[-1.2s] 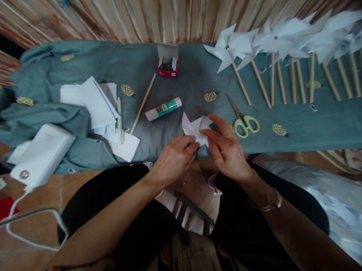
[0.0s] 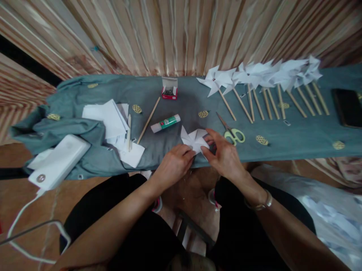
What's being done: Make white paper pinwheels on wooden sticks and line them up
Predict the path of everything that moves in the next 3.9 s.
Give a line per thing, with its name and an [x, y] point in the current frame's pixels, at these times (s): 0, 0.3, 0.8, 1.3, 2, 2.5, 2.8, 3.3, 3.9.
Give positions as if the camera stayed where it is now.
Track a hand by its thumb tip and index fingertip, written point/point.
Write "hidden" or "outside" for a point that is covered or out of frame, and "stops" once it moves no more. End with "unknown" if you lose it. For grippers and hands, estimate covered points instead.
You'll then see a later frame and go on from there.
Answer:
white paper pinwheel: [193, 142] [194, 143] [197, 130] [197, 131] [202, 134] [201, 134] [200, 134] [197, 129] [173, 108]
left hand: [193, 158]/[196, 155] [194, 158]/[197, 153] [197, 136]/[182, 116] [204, 134]/[192, 120] [208, 137]/[196, 123] [205, 138]/[195, 122] [205, 137]/[195, 124] [200, 132]/[190, 120] [176, 110]/[165, 100]
right hand: [205, 146]/[205, 130] [205, 144]/[209, 126] [208, 132]/[216, 113] [207, 131]/[214, 113] [206, 132]/[211, 118] [204, 133]/[209, 117] [201, 132]/[204, 122] [200, 129]/[205, 119] [205, 117]/[204, 113]

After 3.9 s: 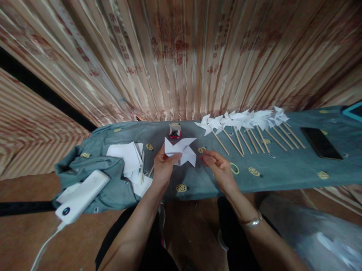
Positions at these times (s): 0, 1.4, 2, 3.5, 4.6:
white paper pinwheel: [181, 151] [140, 142] [146, 143] [182, 147] [203, 159]
left hand: [183, 153]/[175, 145] [141, 142]/[137, 136] [148, 142]/[142, 137] [184, 148]/[177, 139] [206, 160]/[198, 148]
right hand: [203, 157]/[203, 152] [173, 132]/[171, 132] [175, 133]/[172, 135] [201, 168]/[198, 168] [210, 166]/[208, 167]

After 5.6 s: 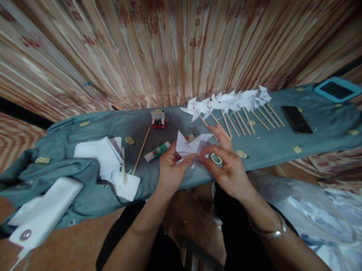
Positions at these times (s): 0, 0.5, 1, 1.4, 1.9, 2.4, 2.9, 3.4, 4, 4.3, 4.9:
left hand: [197, 154]/[190, 141] [198, 155]/[190, 141] [197, 155]/[190, 141] [196, 157]/[190, 138] [198, 158]/[192, 138] [197, 157]/[190, 138] [198, 159]/[191, 142] [197, 159]/[195, 156] [197, 158]/[194, 155] [195, 153]/[191, 151] [194, 152]/[190, 151]
right hand: [202, 158]/[200, 158] [201, 158]/[200, 159] [201, 158]/[200, 159] [199, 158]/[200, 159] [198, 158]/[200, 158] [198, 157]/[206, 141] [199, 159]/[208, 133] [199, 158]/[207, 134] [199, 157]/[206, 136] [203, 153]/[209, 137] [205, 155]/[200, 151]

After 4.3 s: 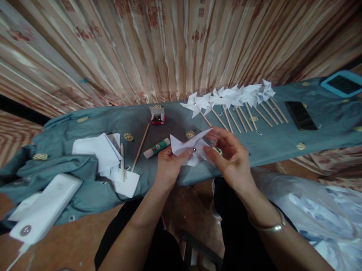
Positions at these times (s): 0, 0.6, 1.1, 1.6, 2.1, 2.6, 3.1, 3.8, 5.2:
white paper pinwheel: [193, 149] [192, 149] [192, 150] [188, 147] [183, 143] [187, 147] [190, 148] [194, 147] [173, 137]
left hand: [195, 150]/[191, 147] [195, 149]/[190, 147] [195, 150]/[191, 148] [189, 145]/[187, 145] [184, 142]/[181, 142] [187, 144]/[185, 145] [191, 145]/[188, 144] [196, 151]/[192, 145] [175, 140]/[170, 137]
right hand: [204, 150]/[210, 133] [205, 152]/[200, 148] [200, 152]/[197, 152] [202, 152]/[201, 154] [205, 150]/[203, 151] [204, 157]/[199, 151] [199, 160]/[196, 159] unknown

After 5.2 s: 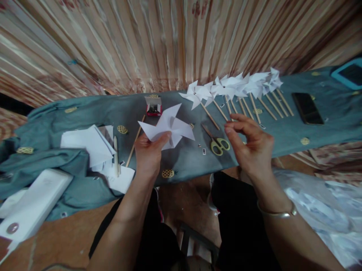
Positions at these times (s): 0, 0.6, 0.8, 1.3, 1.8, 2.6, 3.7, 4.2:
white paper pinwheel: [170, 130] [172, 131] [171, 131] [173, 131] [175, 133] [189, 138] [196, 144] [196, 144]
small metal thumbtack: [200, 145] [200, 145] [200, 145] [200, 145] [191, 151] hidden [182, 156] [181, 156]
left hand: [172, 133]/[167, 130] [172, 133]/[166, 129] [172, 134]/[167, 129] [173, 134]/[168, 130] [176, 136]/[171, 133] [189, 142]/[188, 141] [198, 145]/[195, 143] [199, 146]/[197, 143]
right hand: [227, 132]/[221, 129] [202, 146]/[199, 147] [199, 146]/[196, 149] [201, 148]/[196, 148] [196, 152]/[192, 152] [202, 151]/[196, 151] [201, 148]/[200, 147] [201, 148]/[201, 147]

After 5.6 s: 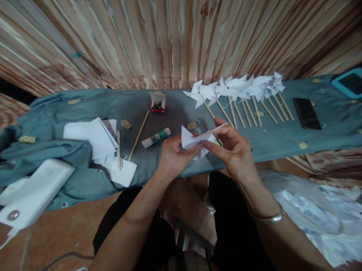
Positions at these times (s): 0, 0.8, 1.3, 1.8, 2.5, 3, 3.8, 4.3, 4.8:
right hand: [204, 144]/[212, 136] [205, 146]/[211, 126] [204, 145]/[211, 126] [205, 144]/[212, 127] [203, 143]/[210, 130] [201, 145]/[210, 132] [202, 145]/[210, 131] [201, 145]/[208, 133] [201, 148]/[206, 139]

